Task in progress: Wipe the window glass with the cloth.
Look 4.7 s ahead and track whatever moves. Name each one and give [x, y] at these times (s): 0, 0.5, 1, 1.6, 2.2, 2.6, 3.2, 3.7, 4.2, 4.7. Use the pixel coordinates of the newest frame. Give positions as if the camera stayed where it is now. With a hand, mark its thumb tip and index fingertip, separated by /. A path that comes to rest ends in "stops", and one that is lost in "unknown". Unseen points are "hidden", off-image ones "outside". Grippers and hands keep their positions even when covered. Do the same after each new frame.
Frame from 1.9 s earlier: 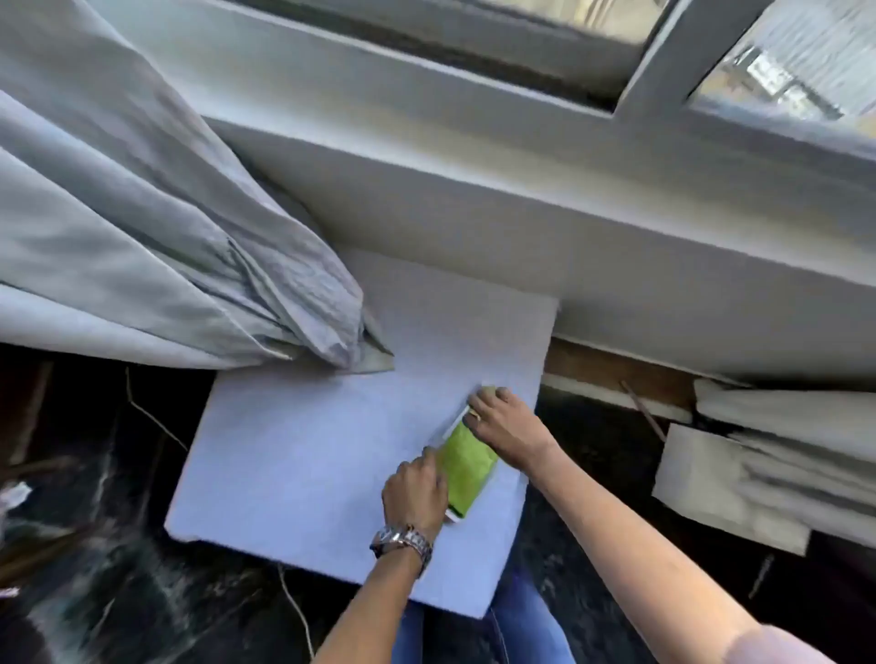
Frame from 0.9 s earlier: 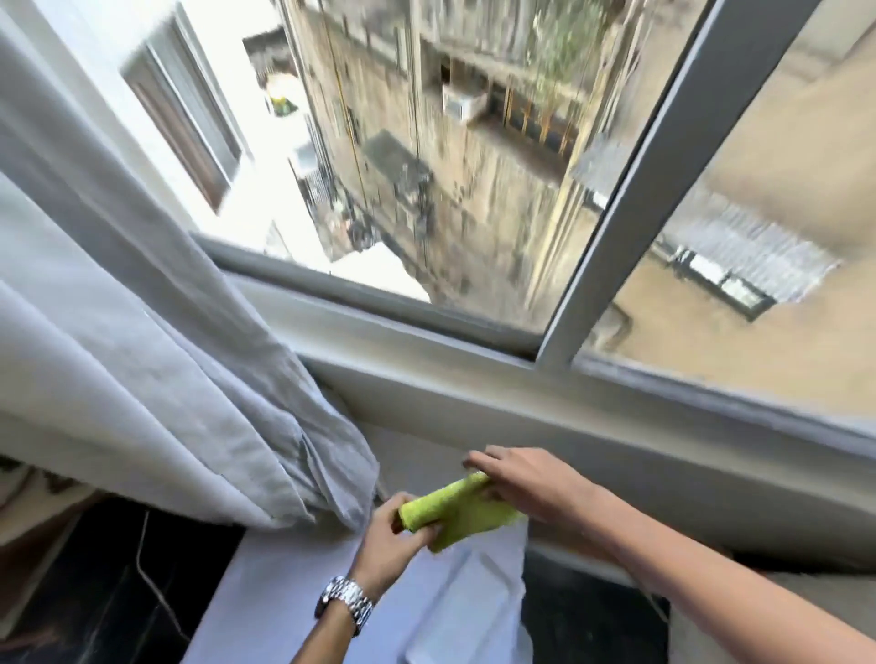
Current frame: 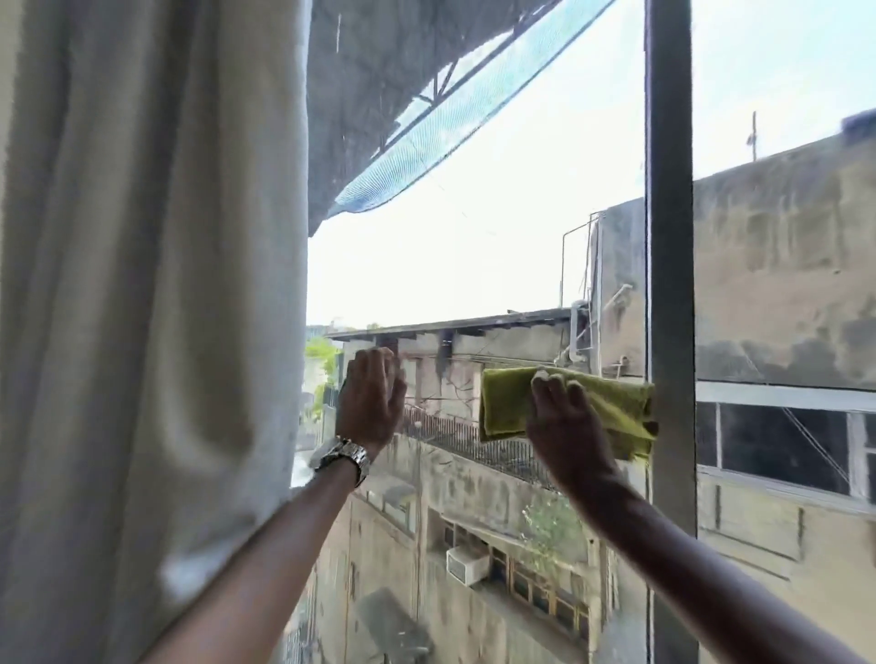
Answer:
folded green cloth: [567, 409] [556, 399] [457, 413] [544, 396] [566, 458] [475, 430] [506, 391] [539, 450] [485, 366] [461, 455]
left hand: [400, 370]/[386, 360] [368, 384]/[363, 349] [361, 387]/[357, 351] stops
right hand: [553, 446]/[552, 420] [474, 427]/[507, 377] [386, 464]/[417, 399] [463, 436]/[496, 375] [501, 535]/[501, 451] [393, 489]/[425, 414] [414, 433]/[456, 362] [465, 509]/[481, 437] [403, 413]/[432, 345] [397, 531]/[410, 444]

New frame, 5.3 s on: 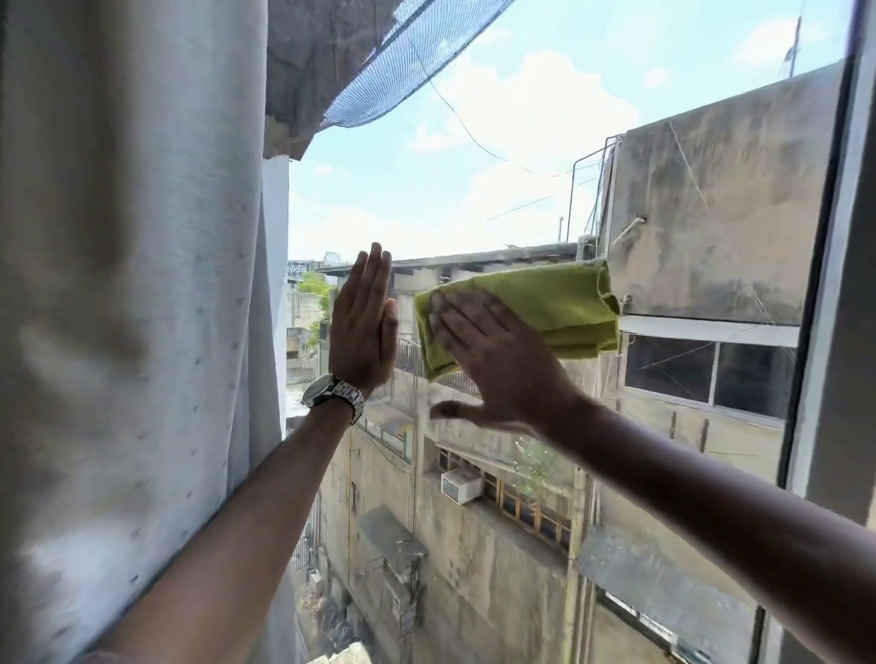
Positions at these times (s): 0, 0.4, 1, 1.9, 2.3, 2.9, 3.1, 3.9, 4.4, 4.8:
folded green cloth: [517, 315] [559, 247] [636, 257] [609, 286] [574, 354] [581, 359] [561, 292] [512, 379] [585, 302] [485, 319]
left hand: [387, 299]/[381, 254] [386, 303]/[378, 256] [387, 303]/[381, 256] [384, 304]/[376, 257] [387, 303]/[379, 255] [385, 302]/[378, 257] [387, 304]/[379, 260] [369, 300]/[354, 258] stops
right hand: [430, 411]/[443, 311] [437, 330]/[472, 242] [525, 342]/[542, 247] [480, 331]/[534, 245] [547, 419]/[535, 310] [503, 356]/[573, 284] [483, 281]/[569, 211] [455, 378]/[475, 317] [530, 283]/[556, 221] [436, 309]/[445, 254]

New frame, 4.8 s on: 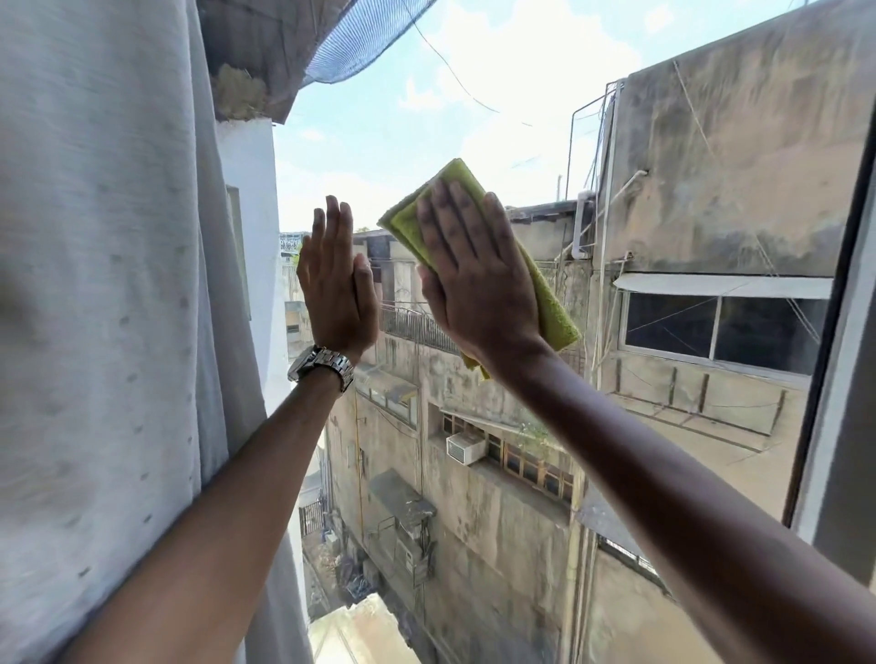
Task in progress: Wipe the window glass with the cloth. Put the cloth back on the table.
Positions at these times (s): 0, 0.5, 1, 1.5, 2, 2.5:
folded green cloth: [479, 267] [467, 300] [517, 333] [598, 375] outside outside
left hand: [354, 255]/[337, 210] [354, 257]/[335, 209] [353, 258]/[336, 212] [506, 325]/[473, 306] outside outside
right hand: [425, 258]/[432, 195] [415, 303]/[419, 240] [468, 344]/[455, 284] [601, 391]/[619, 312] outside outside

